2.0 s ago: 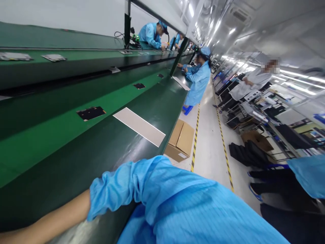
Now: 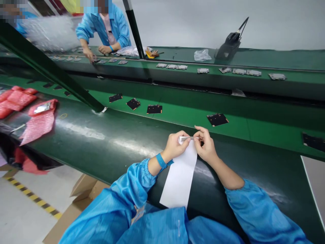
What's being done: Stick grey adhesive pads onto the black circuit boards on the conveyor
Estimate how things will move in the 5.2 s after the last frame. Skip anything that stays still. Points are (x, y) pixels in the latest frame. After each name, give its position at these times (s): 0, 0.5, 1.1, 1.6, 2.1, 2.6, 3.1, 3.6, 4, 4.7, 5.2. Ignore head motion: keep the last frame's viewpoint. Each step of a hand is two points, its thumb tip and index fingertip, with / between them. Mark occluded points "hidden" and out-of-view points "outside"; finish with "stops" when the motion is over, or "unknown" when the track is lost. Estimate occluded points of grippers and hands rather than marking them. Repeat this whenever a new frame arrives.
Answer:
white backing sheet with grey adhesive pads: (181, 172) (183, 170) (165, 169) (165, 169) (160, 175) (156, 177) (157, 176) (157, 176) (157, 175) (154, 178) (154, 178)
small grey adhesive pad: hidden hidden (188, 127) (185, 131) (171, 101) (171, 108) (177, 110) hidden hidden hidden hidden
left hand: (190, 139)/(189, 140) (190, 137)/(187, 140) (181, 139)/(176, 142) (180, 141)/(176, 143) (181, 150)/(181, 153) stops
right hand: (194, 138)/(195, 128) (194, 138)/(196, 126) (187, 142)/(188, 129) (187, 144)/(185, 133) (175, 115)/(172, 105) (176, 117)/(171, 111) (182, 119)/(177, 113) (188, 120)/(182, 114) (192, 121)/(192, 106) (169, 112)/(172, 109) (175, 113)/(176, 110)

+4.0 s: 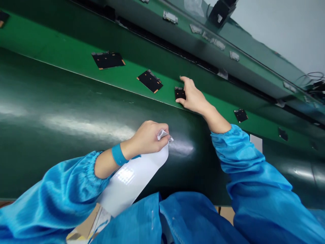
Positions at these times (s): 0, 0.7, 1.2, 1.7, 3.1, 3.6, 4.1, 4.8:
white backing sheet with grey adhesive pads: (135, 174) (130, 176) (130, 177) (130, 178) (152, 158) (151, 159) (151, 160) (148, 164)
small grey adhesive pad: hidden hidden hidden hidden hidden (167, 114) (174, 100) (180, 88)
small grey adhesive pad: hidden hidden hidden hidden hidden hidden (174, 111) (186, 100)
left hand: (168, 137)/(166, 140) (166, 138)/(164, 140) (166, 138)/(164, 141) (167, 138)/(165, 141) (166, 118)/(161, 122) (166, 119)/(162, 123) (167, 119)/(163, 123) (170, 123)/(164, 126)
right hand: (176, 101)/(179, 80) (148, 83)/(152, 80) (156, 86)/(158, 83) (163, 89)/(167, 86) (172, 120)/(172, 123) (171, 120)/(169, 118) (176, 108)/(175, 101) (185, 97)/(182, 94)

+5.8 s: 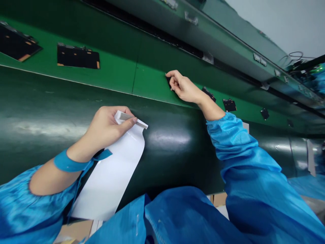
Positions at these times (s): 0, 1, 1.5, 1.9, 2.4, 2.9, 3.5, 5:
white backing sheet with grey adhesive pads: (112, 168) (113, 168) (111, 170) (108, 171) (105, 173) (105, 173) (106, 173) (119, 164)
small grey adhesive pad: (166, 75) (180, 80) hidden hidden hidden hidden hidden hidden
small grey adhesive pad: hidden hidden hidden (116, 75) (119, 82) (132, 85) (144, 88) hidden
left hand: (137, 121)/(133, 125) (137, 121)/(132, 124) (137, 121)/(132, 124) (135, 123)/(132, 126) (135, 123)/(134, 126) (136, 123)/(134, 127) (136, 123)/(134, 126) (135, 116)/(125, 124)
right hand: (171, 89)/(166, 80) (183, 94)/(181, 84) (186, 78)/(190, 70) (107, 76)/(122, 76) (120, 86)/(124, 84) (134, 90)/(136, 86) (142, 92)/(149, 87) (141, 115)/(144, 121)

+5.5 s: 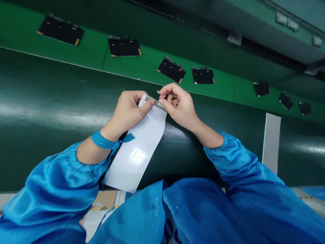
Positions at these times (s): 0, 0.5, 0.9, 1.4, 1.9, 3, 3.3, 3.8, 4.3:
white backing sheet with grey adhesive pads: (139, 147) (139, 146) (137, 149) (137, 148) (136, 149) (135, 149) (135, 149) (136, 148) (147, 146)
small grey adhesive pad: (158, 91) (156, 91) (182, 55) (185, 60) (194, 63) hidden hidden hidden hidden
right hand: (159, 100)/(161, 98) (164, 98)/(159, 93) (176, 67)/(182, 59) (177, 71)/(184, 63) (187, 75)/(193, 66) (167, 71)/(175, 70) (172, 74)/(181, 72) (180, 76)/(187, 73) (158, 98)/(158, 104)

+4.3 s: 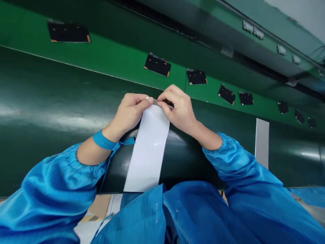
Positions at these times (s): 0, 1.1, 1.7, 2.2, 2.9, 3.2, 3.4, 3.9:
white backing sheet with grey adhesive pads: (149, 147) (144, 148) (144, 147) (142, 149) (135, 151) stops
right hand: (160, 102)/(159, 107) (166, 71)/(168, 69) (167, 73)/(171, 69) (174, 72)/(181, 59) (126, 59)/(126, 65) (131, 63)/(130, 67) (129, 61)/(141, 70) (141, 66)/(145, 73)

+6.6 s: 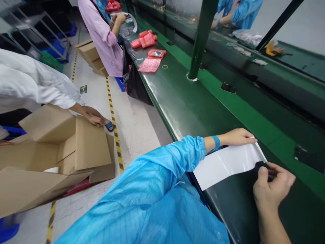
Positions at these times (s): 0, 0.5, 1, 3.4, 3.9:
white backing sheet with grey adhesive pads: (231, 163) (235, 160) (236, 170) hidden hidden
left hand: (265, 148)/(246, 145) (273, 147)/(256, 145) (271, 157)/(259, 156) unknown
right hand: (262, 170)/(266, 165) (285, 163)/(285, 162) (269, 159)/(265, 158) unknown

